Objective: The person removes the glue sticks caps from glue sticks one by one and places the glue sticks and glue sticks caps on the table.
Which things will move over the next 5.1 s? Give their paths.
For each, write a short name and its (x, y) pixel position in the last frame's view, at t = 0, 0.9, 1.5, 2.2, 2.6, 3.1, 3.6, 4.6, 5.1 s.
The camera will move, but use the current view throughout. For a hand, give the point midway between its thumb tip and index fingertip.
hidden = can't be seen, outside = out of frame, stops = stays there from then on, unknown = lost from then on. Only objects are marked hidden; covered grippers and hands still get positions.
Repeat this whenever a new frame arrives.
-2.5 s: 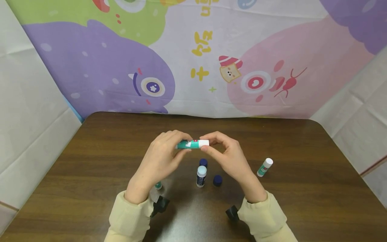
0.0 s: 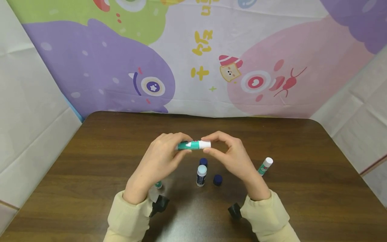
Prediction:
green glue stick: (190, 145) (191, 144) (188, 140) (183, 146) (185, 160) (185, 166) (185, 167) (185, 165) (183, 164)
white glue stick cap: (206, 145) (210, 143) (210, 141) (210, 146) (211, 159) (212, 167) (211, 169) stops
left hand: (190, 146) (191, 141) (190, 139) (183, 146) (184, 158) (182, 162) (182, 163) (181, 160) (183, 158)
right hand: (201, 144) (204, 143) (205, 141) (205, 146) (206, 157) (209, 164) (208, 167) (207, 168) (207, 161)

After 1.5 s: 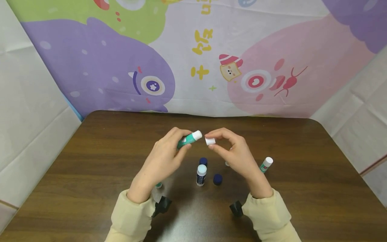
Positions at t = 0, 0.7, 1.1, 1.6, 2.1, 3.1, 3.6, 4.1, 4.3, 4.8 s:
green glue stick: (188, 140) (183, 145) (185, 160) (185, 165) (185, 166) (185, 165) stops
white glue stick cap: (210, 141) (210, 146) (211, 158) (212, 167) (211, 169) stops
left hand: (190, 139) (183, 145) (184, 158) (182, 161) (182, 163) (181, 160) (183, 158) (179, 147) (174, 143) (168, 144)
right hand: (205, 141) (205, 145) (205, 157) (209, 164) (208, 166) (207, 167) (207, 160) (205, 155) (202, 151) (188, 155)

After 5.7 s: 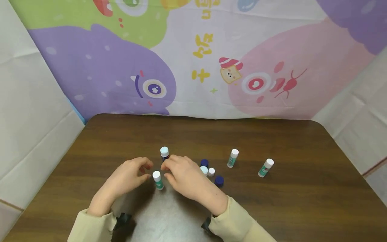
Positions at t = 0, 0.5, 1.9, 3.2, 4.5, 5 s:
green glue stick with red logo: (158, 182) (158, 182) (165, 165) (184, 147) (183, 147) (182, 144)
white glue stick cap: (157, 175) (156, 175) (176, 161) (203, 145) (202, 146) (205, 142)
left hand: (152, 169) (161, 178) (167, 166) (186, 148) (185, 147) (182, 145)
right hand: (164, 170) (156, 171) (175, 161) (202, 144) (201, 145) (204, 142)

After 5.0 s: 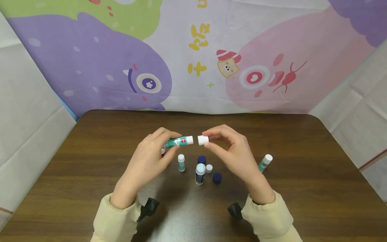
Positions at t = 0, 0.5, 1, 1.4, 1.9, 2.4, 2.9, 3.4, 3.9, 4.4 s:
green glue stick with red logo: (178, 142) (174, 141) (170, 142) (173, 150) (172, 157) (168, 164) (169, 175) stops
white glue stick cap: (203, 140) (206, 137) (204, 140) (203, 145) (200, 154) (197, 161) (196, 164) stops
left hand: (179, 142) (173, 141) (172, 142) (175, 149) (172, 156) (166, 161) (166, 167) (166, 170) (165, 172) (161, 168)
right hand: (202, 139) (203, 137) (202, 138) (201, 143) (196, 151) (194, 158) (194, 161) (194, 164) (195, 162) (199, 153)

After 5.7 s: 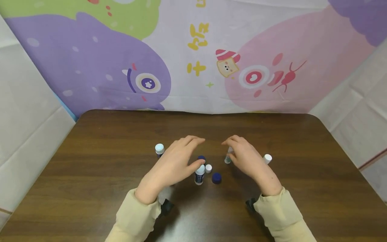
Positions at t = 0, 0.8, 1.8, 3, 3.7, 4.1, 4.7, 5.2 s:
green glue stick: (229, 157) (229, 156) (225, 148) (224, 148) (225, 149) (225, 150) (228, 150) (230, 159)
white glue stick cap: (230, 150) (234, 149) (239, 143) (239, 144) (242, 145) (243, 145) (244, 144) (237, 149)
left hand: (202, 149) (214, 149) (224, 149) (225, 150) (225, 149) (225, 150) (226, 152) (226, 159)
right hand: (222, 147) (226, 149) (230, 142) (229, 145) (230, 145) (231, 146) (233, 145) (229, 149)

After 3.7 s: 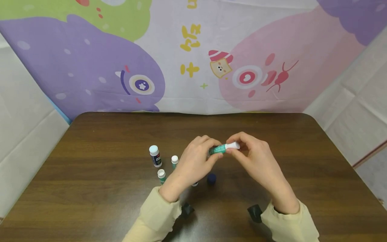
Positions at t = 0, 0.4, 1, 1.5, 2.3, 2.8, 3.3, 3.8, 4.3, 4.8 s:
green glue stick: (218, 149) (219, 151) (221, 150) (223, 159) (226, 176) (226, 179) stops
white glue stick cap: (234, 145) (235, 145) (235, 144) (231, 149) (226, 162) (226, 164) stops
left hand: (219, 150) (219, 151) (220, 153) (220, 159) (222, 173) (220, 176) (220, 174) (220, 172) (219, 168) (226, 161)
right hand: (224, 146) (224, 146) (226, 146) (223, 149) (220, 158) (222, 163) (221, 163) (236, 159) (247, 159) (249, 153)

